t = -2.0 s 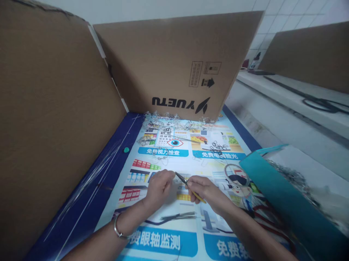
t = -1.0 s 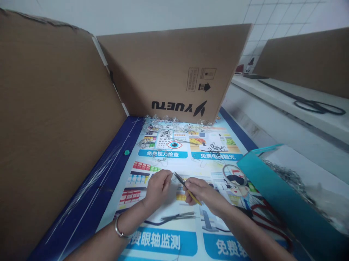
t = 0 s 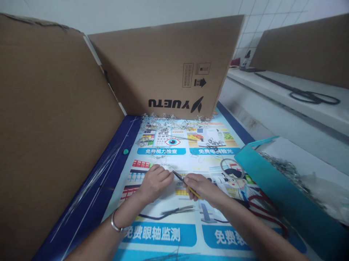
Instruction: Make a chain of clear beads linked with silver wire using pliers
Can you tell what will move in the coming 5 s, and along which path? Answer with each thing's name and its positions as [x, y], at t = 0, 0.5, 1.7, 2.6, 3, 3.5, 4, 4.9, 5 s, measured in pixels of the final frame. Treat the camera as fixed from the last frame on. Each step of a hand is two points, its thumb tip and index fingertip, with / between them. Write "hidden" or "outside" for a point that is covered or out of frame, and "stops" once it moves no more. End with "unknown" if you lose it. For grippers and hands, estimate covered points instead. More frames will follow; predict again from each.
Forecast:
clear bead and silver wire chain: [172, 172] [172, 171] [171, 169] [170, 171] [170, 172] [173, 177] [174, 179] [170, 172] [171, 171]
left hand: [169, 178]/[173, 177] [171, 178]/[173, 177] [167, 175]/[171, 176] [169, 173]/[171, 175] [170, 174]/[171, 177] [172, 173]/[172, 179] [172, 173]/[173, 181] [167, 169]/[167, 173] [167, 168]/[167, 172]
right hand: [183, 178]/[185, 188] [183, 177]/[184, 188] [182, 178]/[183, 190] [180, 176]/[177, 185] [181, 174]/[177, 185] [179, 175]/[177, 185] [179, 175]/[176, 185] [181, 180]/[180, 190] [183, 177]/[183, 187]

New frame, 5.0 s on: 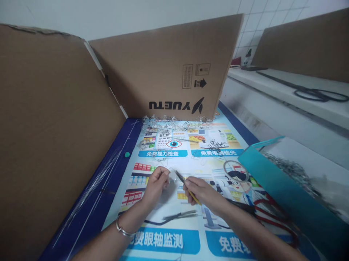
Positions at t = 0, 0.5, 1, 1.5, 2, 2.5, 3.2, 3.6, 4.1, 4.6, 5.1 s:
yellow-handled pliers: [186, 185] [186, 187] [187, 187] [185, 183] [184, 188] [190, 179] [188, 185] [188, 189] [190, 190] [189, 191] [189, 195]
clear bead and silver wire chain: [172, 174] [174, 176] [173, 174] [176, 176] [175, 184] [173, 177] [174, 183] [174, 185] [174, 187] [173, 188] [173, 193]
left hand: [168, 171]/[168, 175] [171, 177]/[172, 179] [169, 180]/[175, 179] [171, 181]/[174, 181] [173, 183]/[178, 180] [169, 174]/[170, 178] [172, 179]/[174, 182] [170, 182]/[175, 184] [172, 183]/[176, 184] [173, 183]/[176, 185] [173, 186]/[177, 188]
right hand: [185, 181]/[185, 191] [185, 179]/[184, 190] [185, 180]/[186, 191] [186, 181]/[189, 192] [185, 188]/[193, 198] [191, 180]/[195, 187] [189, 187]/[192, 191] [189, 188]/[193, 195] [192, 188]/[194, 198] [189, 190]/[194, 199] [189, 193]/[192, 204]

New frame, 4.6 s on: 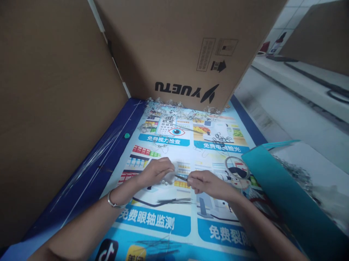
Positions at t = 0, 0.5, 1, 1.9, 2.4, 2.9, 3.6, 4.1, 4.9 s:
yellow-handled pliers: [187, 180] [187, 185] [188, 181] [188, 175] [192, 169] [193, 165] [201, 168] stops
clear bead and silver wire chain: [172, 175] [171, 180] [173, 176] [173, 175] [173, 166] [179, 171] [171, 163] [171, 166] [168, 164]
left hand: [172, 171]/[175, 173] [172, 173]/[175, 176] [173, 168]/[173, 172] [170, 166]/[169, 169] [170, 163]/[169, 162] [176, 181]/[180, 180] [166, 176]/[172, 176] [163, 173]/[171, 173] [165, 170]/[165, 173]
right hand: [189, 180]/[191, 189] [189, 183]/[189, 193] [189, 180]/[188, 189] [189, 177]/[192, 180] [193, 172]/[196, 172] [191, 167]/[191, 165] [179, 163]/[175, 162] [177, 171]/[174, 169] [171, 171]/[172, 173]

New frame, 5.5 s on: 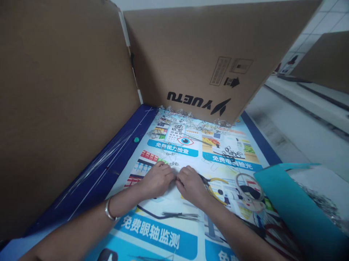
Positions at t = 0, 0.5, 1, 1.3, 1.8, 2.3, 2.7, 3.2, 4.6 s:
left hand: [171, 179]/[171, 181] [166, 165]/[165, 165] [169, 176]/[173, 168] [166, 174]/[173, 168] [166, 174]/[173, 172] [164, 171]/[166, 168] [162, 168]/[163, 166] [164, 169]/[164, 164] [177, 206]/[173, 208]
right hand: [177, 179]/[178, 183] [184, 177]/[179, 169] [182, 178]/[178, 171] [181, 178]/[179, 173] [183, 180]/[173, 169] [182, 178]/[179, 169] [191, 218]/[190, 220] [187, 203]/[186, 204] [193, 206]/[190, 208]

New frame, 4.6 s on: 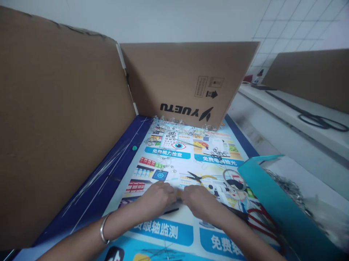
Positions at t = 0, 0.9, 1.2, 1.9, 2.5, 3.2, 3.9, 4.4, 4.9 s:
left hand: [173, 201]/[170, 204] [169, 201]/[168, 204] [171, 200]/[168, 206] [170, 200]/[168, 206] [168, 194]/[170, 197] [172, 194]/[172, 194] [174, 186]/[175, 187] [176, 180]/[178, 181] [182, 179]/[179, 180]
right hand: [187, 201]/[185, 203] [186, 201]/[185, 205] [185, 198]/[184, 205] [186, 199]/[183, 203] [183, 195]/[183, 204] [189, 191]/[185, 194] [192, 185]/[186, 187] [185, 180]/[185, 179] [183, 178]/[184, 181]

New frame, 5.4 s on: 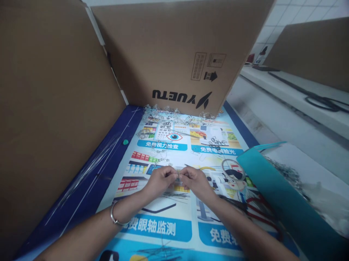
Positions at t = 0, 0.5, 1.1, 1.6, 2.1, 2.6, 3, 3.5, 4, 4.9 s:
left hand: [176, 175]/[176, 179] [176, 173]/[174, 177] [178, 173]/[174, 177] [177, 173]/[174, 177] [179, 175]/[175, 178] [181, 176]/[175, 181] [181, 177]/[175, 180] [180, 175]/[175, 180] [179, 175]/[174, 179] [172, 168]/[170, 171]
right hand: [179, 176]/[180, 178] [180, 174]/[181, 177] [183, 169]/[184, 172] [180, 169]/[182, 173] [180, 170]/[181, 171] [181, 170]/[181, 173] [182, 170]/[180, 173] [180, 171]/[180, 174] [177, 171]/[179, 174] [187, 199]/[184, 202]

